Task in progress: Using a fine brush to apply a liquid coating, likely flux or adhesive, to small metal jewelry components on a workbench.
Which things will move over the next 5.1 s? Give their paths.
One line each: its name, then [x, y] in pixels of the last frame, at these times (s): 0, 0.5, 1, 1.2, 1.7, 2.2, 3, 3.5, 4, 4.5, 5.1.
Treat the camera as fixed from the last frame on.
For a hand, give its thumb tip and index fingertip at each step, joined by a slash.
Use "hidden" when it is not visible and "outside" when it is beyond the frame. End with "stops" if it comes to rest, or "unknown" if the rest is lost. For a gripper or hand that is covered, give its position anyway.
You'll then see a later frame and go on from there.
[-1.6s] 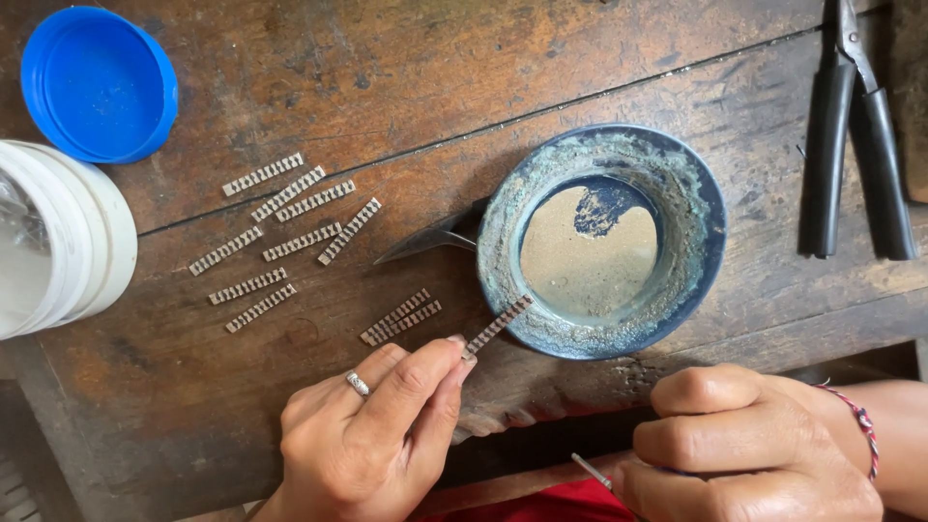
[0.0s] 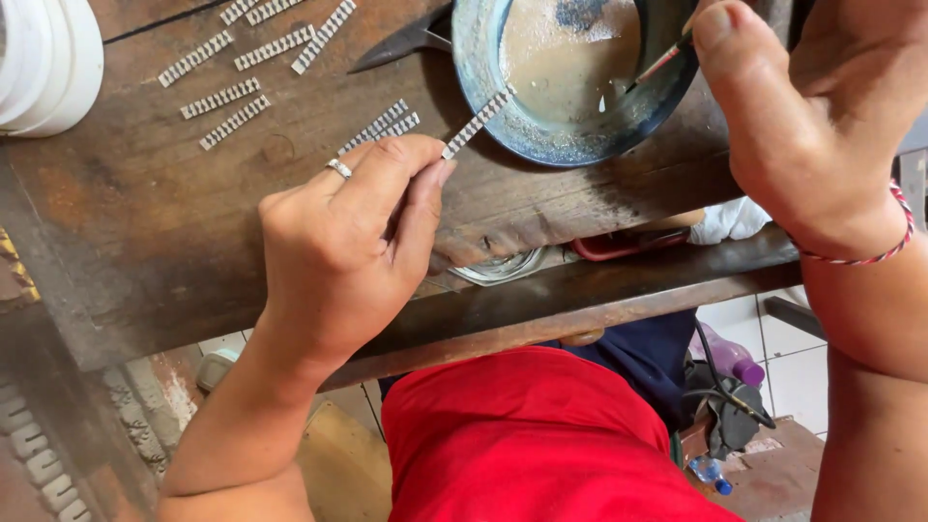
fine green-handled brush: hidden [709, 28] outside outside outside outside outside outside outside stops

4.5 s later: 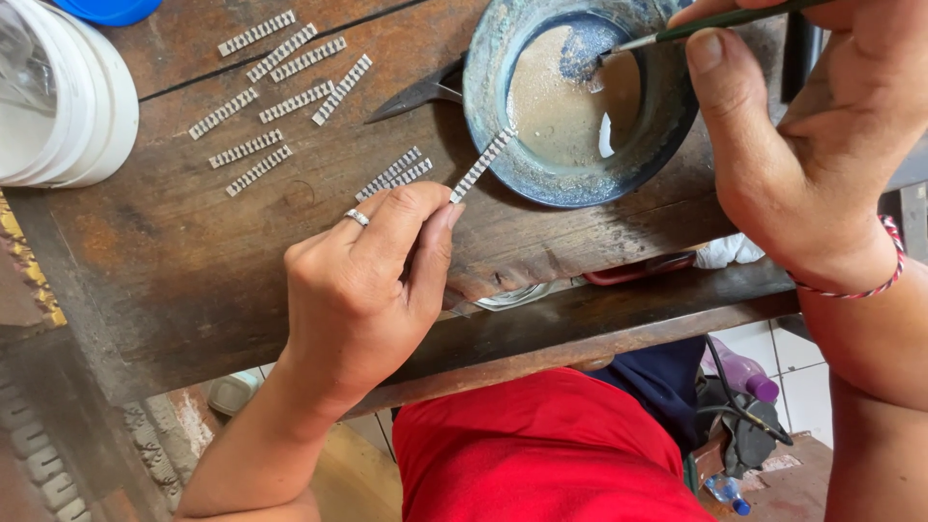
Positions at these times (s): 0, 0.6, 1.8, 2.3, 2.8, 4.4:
fine green-handled brush: [732, 19] [733, 21] hidden hidden [680, 38] [679, 35]

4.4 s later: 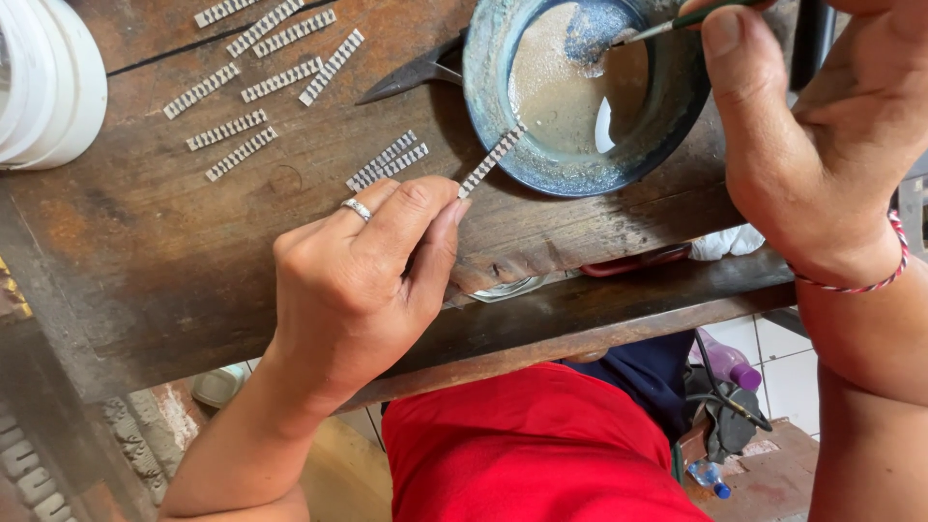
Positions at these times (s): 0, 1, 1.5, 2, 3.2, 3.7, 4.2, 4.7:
fine green-handled brush: [693, 16] hidden hidden [686, 18] [753, 183] [753, 203] [744, 202] [733, 196]
left hand: [447, 198]/[447, 198] [445, 199]/[448, 194] [445, 196]/[445, 195] [446, 196]/[446, 196] [440, 198]/[447, 212] [438, 200]/[441, 219] stops

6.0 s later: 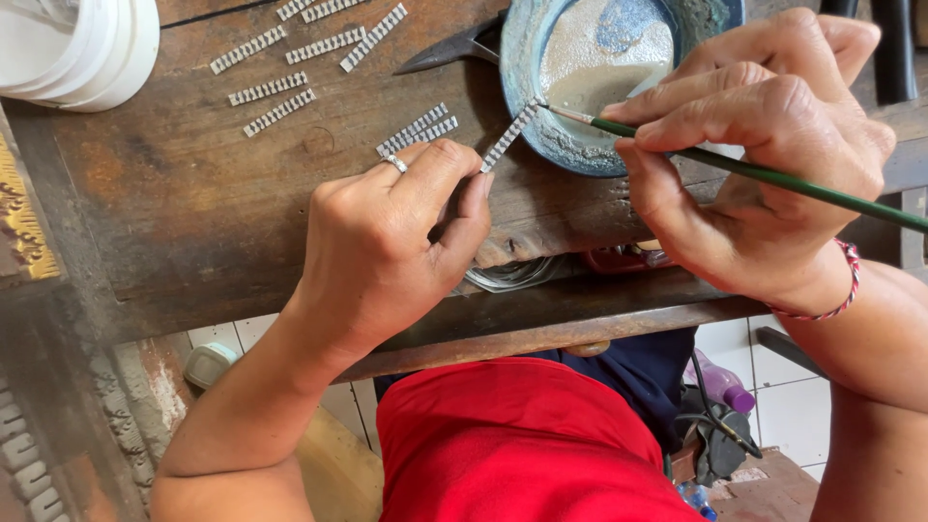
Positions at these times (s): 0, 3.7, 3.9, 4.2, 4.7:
fine green-handled brush: [742, 168] hidden hidden [768, 143] [760, 184]
left hand: [465, 167]/[466, 182] [473, 164]/[473, 163] [468, 161]/[467, 164] [463, 156]/[464, 169] [461, 157]/[463, 171]

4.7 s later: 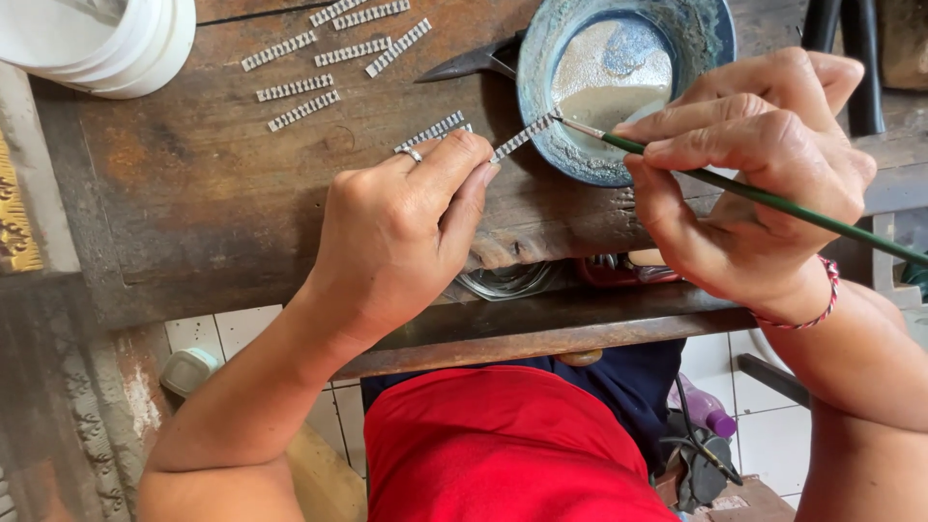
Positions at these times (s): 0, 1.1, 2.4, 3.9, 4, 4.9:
fine green-handled brush: [751, 193] [739, 193] [736, 192] hidden hidden [758, 132]

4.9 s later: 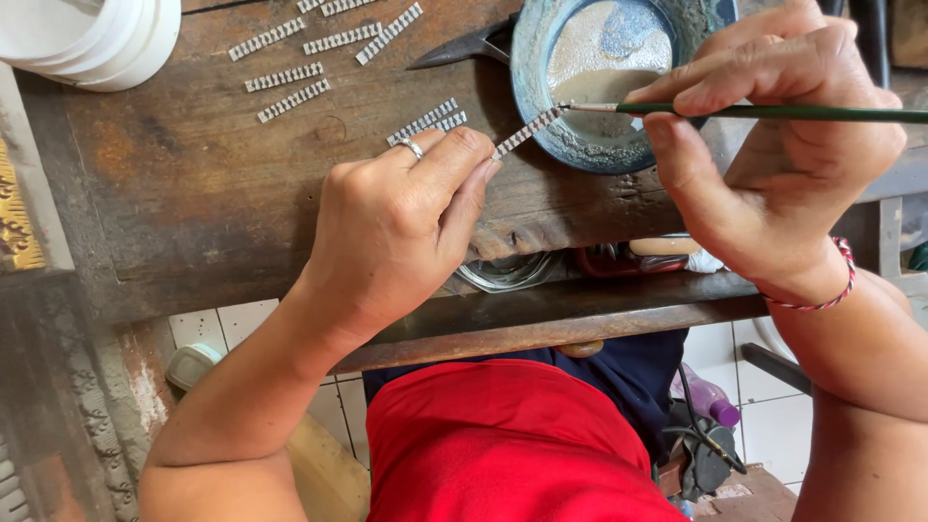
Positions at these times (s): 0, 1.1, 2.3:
fine green-handled brush: [761, 112] [757, 126] [751, 142]
right hand: [660, 99]/[699, 108] [662, 106]/[694, 126] [651, 113]/[678, 130]

